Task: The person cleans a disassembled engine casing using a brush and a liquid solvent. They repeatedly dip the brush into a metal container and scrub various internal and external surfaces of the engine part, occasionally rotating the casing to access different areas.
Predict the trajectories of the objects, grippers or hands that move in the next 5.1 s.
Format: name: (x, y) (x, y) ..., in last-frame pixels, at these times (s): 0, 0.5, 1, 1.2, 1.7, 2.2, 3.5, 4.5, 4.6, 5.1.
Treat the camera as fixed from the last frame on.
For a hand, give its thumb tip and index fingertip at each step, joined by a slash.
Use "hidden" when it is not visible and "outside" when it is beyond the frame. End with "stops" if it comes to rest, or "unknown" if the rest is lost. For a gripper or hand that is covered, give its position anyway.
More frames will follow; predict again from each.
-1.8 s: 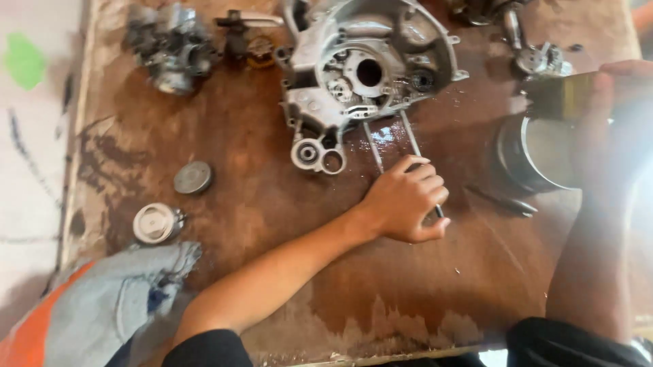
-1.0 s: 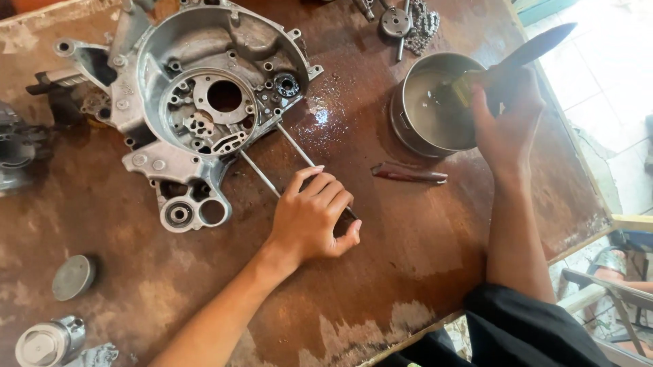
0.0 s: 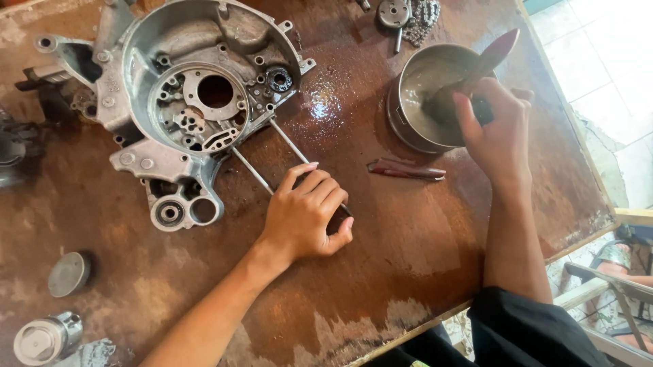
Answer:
paintbrush with red-tipped wooden handle: (471, 80) (508, 71) (537, 75) (551, 76) (528, 80) (522, 87) (265, 74) (260, 64) (259, 54) (271, 72)
left hand: (348, 218)/(336, 199) (346, 216)/(336, 198) (346, 218)/(336, 197) (346, 218)/(336, 198) (346, 221)/(333, 202) (347, 222)/(334, 203) (356, 229)/(337, 208) (353, 226)/(334, 202) stops
right hand: (468, 91)/(466, 87) (498, 74)/(494, 79) (536, 77)/(534, 76) (549, 70)/(554, 61) (514, 80)/(517, 76) (524, 86)/(524, 81) (269, 84)/(264, 67) (248, 94)/(248, 76) (242, 73)/(242, 54) (268, 88)/(265, 75)

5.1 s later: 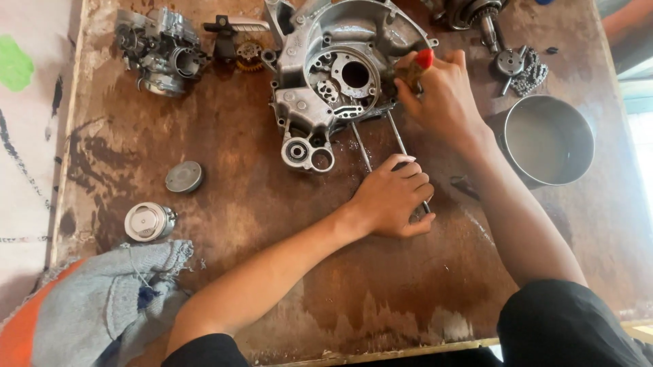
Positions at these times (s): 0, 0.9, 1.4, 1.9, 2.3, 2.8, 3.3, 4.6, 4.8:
paintbrush with red-tipped wooden handle: (412, 74) (433, 48) (418, 44) (405, 49) (374, 71) (376, 51) (368, 39) (385, 12) (404, 8)
left hand: (433, 219)/(418, 198) (435, 220)/(420, 199) (438, 222)/(424, 197) (440, 223)/(427, 195) (439, 223)/(427, 194) (441, 223)/(428, 196) (440, 225)/(431, 194) (440, 223)/(428, 195) (443, 224)/(426, 199)
right hand: (404, 86)/(406, 75) (406, 66)/(416, 60) (393, 59)/(404, 58) (374, 67)/(382, 62) (354, 85)/(357, 78) (353, 81)/(352, 72) (346, 50)/(350, 52) (355, 30)/(356, 17) (372, 34)/(373, 18)

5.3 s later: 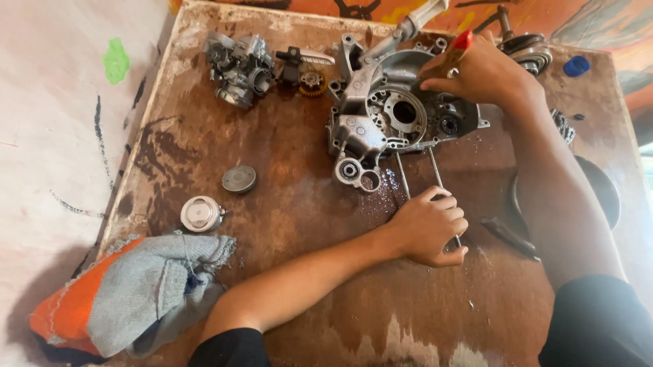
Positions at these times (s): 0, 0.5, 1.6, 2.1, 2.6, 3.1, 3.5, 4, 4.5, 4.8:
paintbrush with red-tipped wooden handle: (449, 61) (431, 66) (424, 18) (377, 20) (375, 19) (373, 32) (381, 28) (383, 31) (432, 41) (416, 62)
left hand: (465, 255)/(446, 233) (464, 256)/(446, 233) (465, 254)/(449, 228) (465, 256)/(451, 226) (465, 255)/(451, 229) (466, 255)/(452, 228) (463, 256)/(452, 227) (463, 255)/(450, 227) (463, 253)/(448, 227) (465, 251)/(455, 217)
right hand: (424, 86)/(421, 74) (411, 78)/(412, 65) (394, 14)/(397, 10) (362, 16)/(364, 22) (363, 18)/(379, 26) (356, 32)/(361, 29) (359, 31)/(371, 18) (367, 34)/(365, 27) (404, 63)/(408, 51) (393, 54)/(400, 47)

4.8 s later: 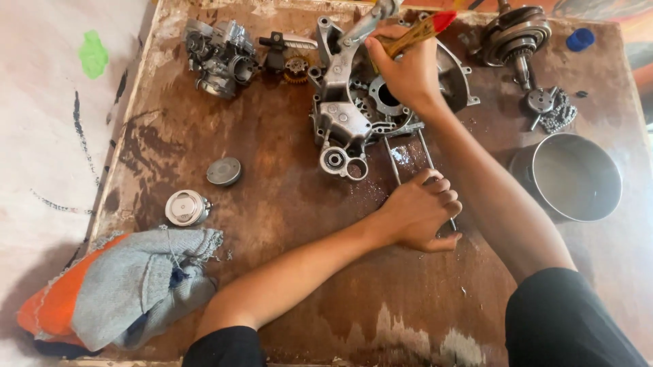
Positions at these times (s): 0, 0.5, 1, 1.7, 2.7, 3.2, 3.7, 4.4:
paintbrush with red-tipped wooden handle: (400, 45) (386, 37) (393, 46) (448, 73) (415, 86) (427, 81) (429, 88) (618, 149)
left hand: (456, 238)/(446, 204) (456, 238)/(447, 205) (454, 244)/(439, 218) (450, 240)/(433, 215) (446, 240)/(429, 218) (444, 241)/(429, 216) (444, 244)/(428, 221) (426, 239)/(430, 223)
right hand: (376, 38)/(382, 31) (370, 33)/(374, 28) (379, 59)/(380, 47) (434, 85)/(436, 77) (416, 88)/(434, 94) (420, 99)/(443, 100) (412, 106)/(429, 105) (562, 138)/(560, 133)

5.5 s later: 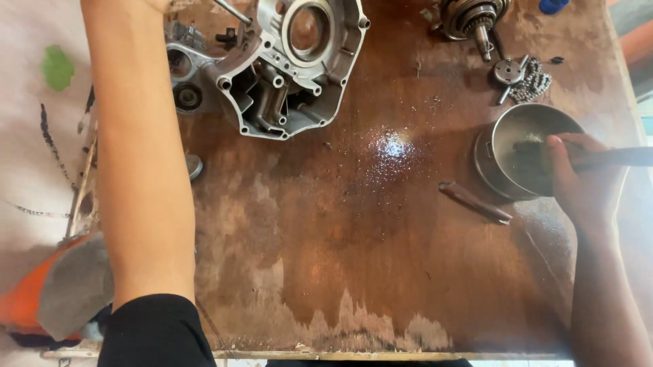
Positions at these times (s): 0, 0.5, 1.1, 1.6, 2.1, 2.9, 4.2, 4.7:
silver engine casing with two long studs: (286, 56) (255, 74) (358, 90) (362, 98) (341, 96) (349, 99) (340, 98) (337, 99)
paintbrush with red-tipped wooden handle: (582, 160) (570, 163) (584, 170) (583, 167) (586, 166) (579, 169) (412, 87) (393, 80)
left hand: outside (9, 33)/outside (202, 96)/(208, 75) (226, 116)/(237, 112) (323, 166)/(270, 105) (354, 178)/(313, 106) (356, 170)/(309, 107) (356, 171)/(309, 109)
right hand: (555, 144)/(561, 148) (552, 149)/(552, 152) (549, 153)/(558, 151) (545, 154)/(549, 153) (553, 154)/(555, 153) (556, 160)/(564, 149) (386, 99)/(399, 84) (380, 84)/(391, 72)

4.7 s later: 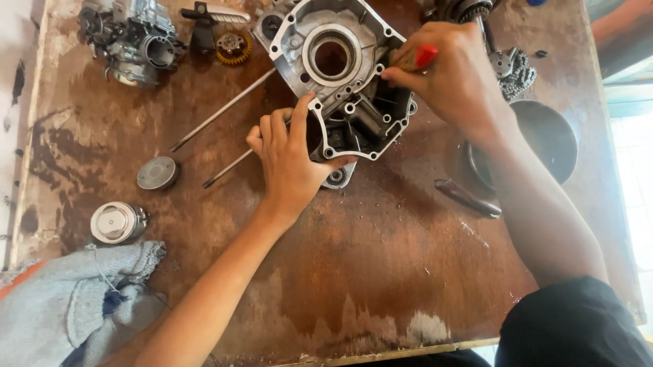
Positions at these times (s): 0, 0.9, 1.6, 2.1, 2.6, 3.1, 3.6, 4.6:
paintbrush with red-tipped wooden handle: (408, 63) (407, 63) (412, 60) (426, 59) (425, 66) (417, 71) (428, 65) (431, 68)
right hand: (393, 67)/(405, 53) (387, 64)/(403, 70) (393, 45)/(410, 64) (400, 45)/(413, 57) (403, 83)/(413, 68) (398, 82)/(411, 69) (404, 79)/(417, 65) (408, 81)/(420, 69)

